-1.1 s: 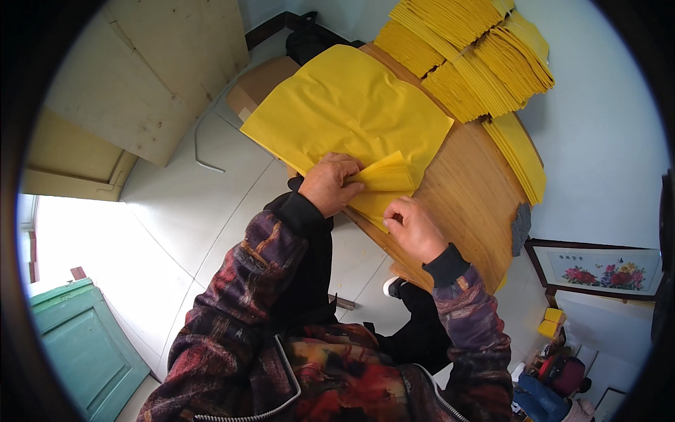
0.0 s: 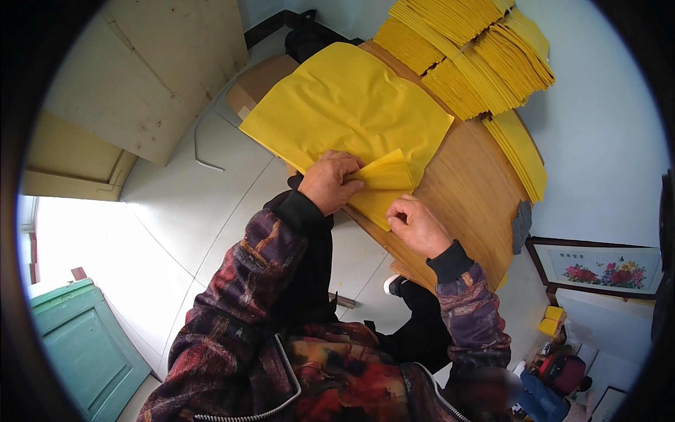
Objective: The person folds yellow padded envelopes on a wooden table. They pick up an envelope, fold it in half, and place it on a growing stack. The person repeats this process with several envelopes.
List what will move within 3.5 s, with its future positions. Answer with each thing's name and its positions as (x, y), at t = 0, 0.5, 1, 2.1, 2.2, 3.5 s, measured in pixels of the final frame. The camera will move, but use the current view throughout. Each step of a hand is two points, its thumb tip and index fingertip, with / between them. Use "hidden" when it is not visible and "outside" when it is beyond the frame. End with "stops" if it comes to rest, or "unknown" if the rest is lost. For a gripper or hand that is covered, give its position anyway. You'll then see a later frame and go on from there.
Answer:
right hand: (390, 219)/(394, 220) (391, 218)/(394, 220) (394, 210)/(395, 212) (412, 181)/(413, 165) (413, 185)/(419, 163) (397, 176)/(402, 168)

